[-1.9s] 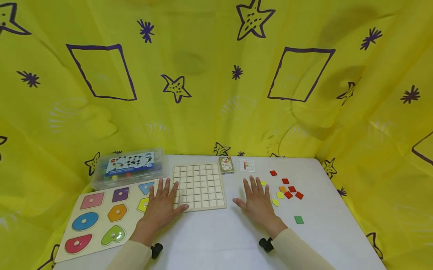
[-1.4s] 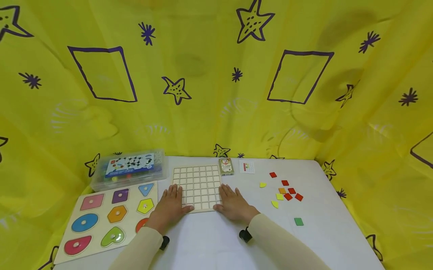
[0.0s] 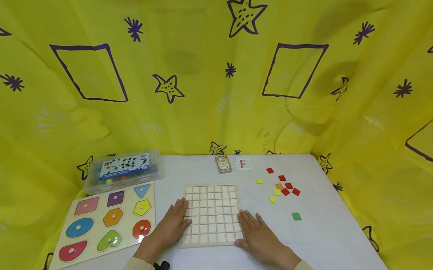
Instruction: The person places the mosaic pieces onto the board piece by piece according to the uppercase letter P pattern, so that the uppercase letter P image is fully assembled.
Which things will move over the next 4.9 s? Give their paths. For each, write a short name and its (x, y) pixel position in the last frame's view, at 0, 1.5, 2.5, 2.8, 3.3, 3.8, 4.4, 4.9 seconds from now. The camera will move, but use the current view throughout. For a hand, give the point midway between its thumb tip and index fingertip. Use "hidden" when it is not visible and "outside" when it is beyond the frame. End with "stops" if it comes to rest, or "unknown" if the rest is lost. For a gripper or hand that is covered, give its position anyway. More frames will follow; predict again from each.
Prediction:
right hand: (240, 230) (274, 201) (272, 200) (272, 200) (271, 201) (272, 199) (271, 202) (268, 198)

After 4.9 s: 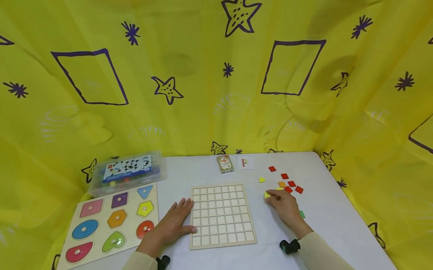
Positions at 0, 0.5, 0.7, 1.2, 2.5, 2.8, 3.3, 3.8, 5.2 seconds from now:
yellow rounded mosaic piece: (267, 195) (255, 187) (248, 185) (234, 186) (225, 196) stops
orange square mosaic piece: (282, 184) (282, 184) (282, 184) (282, 184) (282, 184) (282, 184) (282, 184) (282, 184) (275, 179)
right hand: (271, 197) (258, 189) (251, 185) (236, 187) (229, 197) (231, 192) (262, 177) (287, 177) (280, 180)

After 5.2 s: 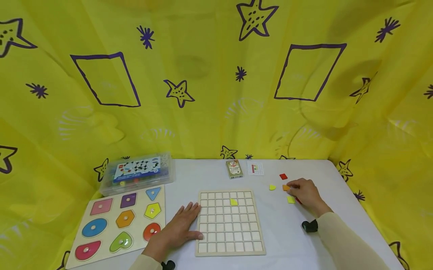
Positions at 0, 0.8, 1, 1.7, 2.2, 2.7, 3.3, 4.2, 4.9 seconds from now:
orange square mosaic piece: (286, 187) (280, 183) (277, 182) (254, 185) (237, 192) (228, 198) (226, 201) stops
right hand: (292, 189) (286, 183) (282, 182) (260, 186) (242, 192) (233, 199) (230, 203) (232, 200) (257, 187)

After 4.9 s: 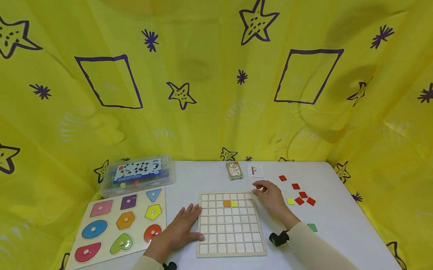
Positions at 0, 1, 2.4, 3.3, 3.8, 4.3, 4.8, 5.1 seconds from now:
red square mosaic piece: (311, 201) (311, 201) (313, 199) (297, 189) (282, 187) (262, 187) (238, 189) (228, 193)
right hand: (257, 188) (313, 196) (319, 200) (304, 191) (287, 188) (266, 188) (243, 191) (232, 195)

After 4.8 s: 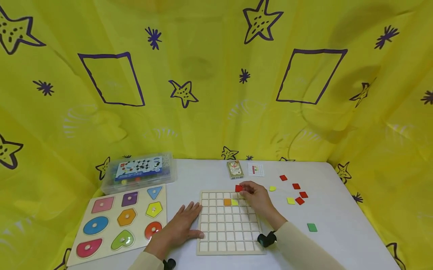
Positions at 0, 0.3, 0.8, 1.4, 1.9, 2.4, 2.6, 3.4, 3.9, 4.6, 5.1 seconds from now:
red square mosaic piece: (239, 188) (229, 192) (222, 196) (221, 201) stops
right hand: (243, 190) (233, 194) (226, 197) (224, 203) (224, 203) (224, 198) (232, 193) (284, 186) (306, 197) (305, 205) (306, 202)

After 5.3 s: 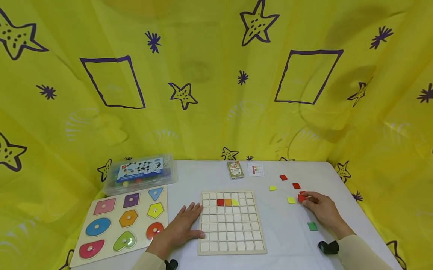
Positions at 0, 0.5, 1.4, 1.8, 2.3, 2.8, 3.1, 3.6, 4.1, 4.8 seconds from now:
red square mosaic piece: (302, 199) (295, 191) (269, 188) (254, 189) (234, 194) (224, 203) (223, 207) stops
right hand: (306, 199) (301, 192) (274, 189) (259, 189) (238, 194) (229, 204) (226, 208) (225, 211) stops

